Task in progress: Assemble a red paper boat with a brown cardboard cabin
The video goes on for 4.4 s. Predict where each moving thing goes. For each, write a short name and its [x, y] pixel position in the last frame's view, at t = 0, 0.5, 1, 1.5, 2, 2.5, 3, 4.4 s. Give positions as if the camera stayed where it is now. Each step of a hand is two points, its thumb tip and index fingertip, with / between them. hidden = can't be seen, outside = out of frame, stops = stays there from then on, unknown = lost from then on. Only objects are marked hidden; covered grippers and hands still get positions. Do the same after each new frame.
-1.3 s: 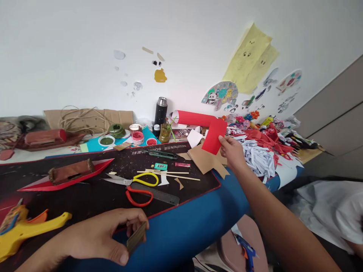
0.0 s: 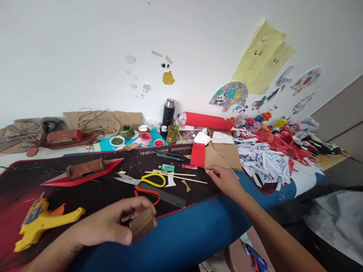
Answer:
folded brown cardboard cabin piece: [142, 224] [116, 175] [119, 169] [131, 172] [132, 176] [125, 171] [127, 169] [135, 173]
left hand: [128, 246]/[153, 217] [104, 184]/[123, 163] [116, 178]/[120, 158] [132, 182]/[133, 161] [136, 174]/[133, 182] [131, 170]/[129, 175] [130, 169]/[131, 171] [138, 184]/[135, 163]
right hand: [207, 170]/[205, 171] [163, 172]/[162, 178] [131, 159]/[132, 165] [140, 160]/[140, 169] [140, 165]/[140, 172] [141, 163]/[141, 169] [136, 167]/[139, 175] [139, 164]/[142, 173]

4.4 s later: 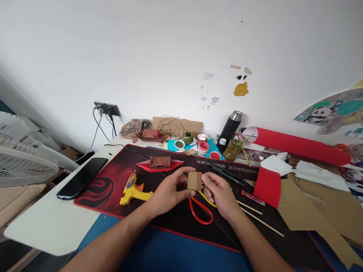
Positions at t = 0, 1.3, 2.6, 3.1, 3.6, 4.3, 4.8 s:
folded brown cardboard cabin piece: [195, 181] [197, 190] [191, 180] [191, 180] [188, 178] [189, 177] [192, 181]
green paintbrush: [244, 151] [244, 151] [244, 151] [244, 151] [244, 151] [244, 152] [239, 157]
left hand: [198, 194]/[195, 171] [196, 205]/[196, 182] [190, 188]/[190, 170] [192, 187]/[194, 170] [187, 181]/[188, 169] [187, 179]/[191, 171] [188, 185]/[193, 174]
right hand: [201, 174]/[199, 183] [202, 175]/[204, 192] [200, 170]/[201, 184] [198, 173]/[199, 185] [241, 175]/[235, 180] [240, 164]/[243, 155] [242, 160]/[236, 159]

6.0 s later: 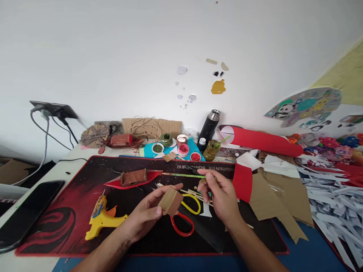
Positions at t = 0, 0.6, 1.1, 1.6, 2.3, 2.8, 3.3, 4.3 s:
folded brown cardboard cabin piece: [171, 201] [165, 196] [169, 200] [170, 198] [168, 194] [168, 197] [172, 199] [172, 199]
green paintbrush: [190, 176] [183, 191] [186, 195] [201, 172] [193, 133] [190, 129] [207, 132] [193, 132]
left hand: [163, 210]/[176, 189] [156, 204]/[172, 182] [159, 208]/[174, 186] [162, 208]/[172, 186] [160, 200]/[170, 183] [159, 204]/[171, 186] [165, 202]/[175, 188] [165, 202]/[175, 189]
right hand: [207, 171]/[197, 171] [196, 189]/[187, 190] [187, 190]/[179, 192] [211, 169]/[203, 170] [186, 127]/[181, 137] [187, 122]/[185, 132] [208, 123]/[203, 134] [188, 127]/[186, 135]

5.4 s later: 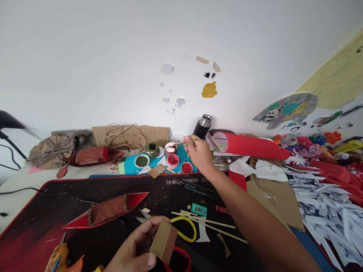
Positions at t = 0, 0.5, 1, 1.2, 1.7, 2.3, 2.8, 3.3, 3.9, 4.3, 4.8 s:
folded brown cardboard cabin piece: [164, 241] [164, 241] [164, 242] [163, 239] [159, 235] [153, 217] [155, 218] [156, 219] [158, 219] [156, 218] [155, 215]
green paintbrush: [188, 141] [188, 143] [188, 144] [188, 144] [189, 146] [209, 188] [200, 220] [200, 225] [200, 221] [202, 224] [202, 224]
left hand: [151, 257]/[165, 220] [153, 255]/[165, 220] [152, 258]/[165, 220] [152, 257]/[165, 218] [151, 252]/[159, 215] [154, 235]/[150, 202] [157, 237]/[153, 203] [158, 238]/[154, 205] [159, 238]/[155, 205] [159, 236]/[153, 204] [159, 232]/[150, 203]
right hand: [186, 136]/[182, 145] [184, 137]/[182, 147] [186, 138]/[183, 148] [187, 139]/[184, 148] [187, 143]/[183, 150] [223, 180]/[210, 189] [209, 211]/[195, 223] [210, 216]/[196, 228] [211, 215]/[197, 227] [213, 216]/[199, 228] [211, 214]/[199, 229]

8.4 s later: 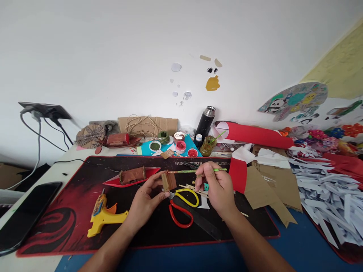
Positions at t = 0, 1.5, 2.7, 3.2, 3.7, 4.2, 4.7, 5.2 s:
folded brown cardboard cabin piece: [169, 181] [163, 179] [168, 181] [166, 179] [163, 178] [162, 177] [167, 179] [168, 181]
green paintbrush: [197, 171] [199, 180] [196, 173] [196, 176] [197, 179] [203, 174] [197, 174] [195, 172]
left hand: [170, 191]/[166, 172] [166, 186]/[158, 171] [169, 190]/[165, 171] [168, 188]/[163, 172] [166, 186]/[159, 170] [165, 186]/[158, 170] [168, 189]/[164, 172] [169, 190]/[165, 171]
right hand: [204, 163]/[197, 176] [208, 169]/[202, 184] [204, 164]/[196, 177] [203, 166]/[197, 182] [205, 168]/[199, 184] [212, 165]/[205, 178] [206, 165]/[198, 179] [203, 164]/[195, 178]

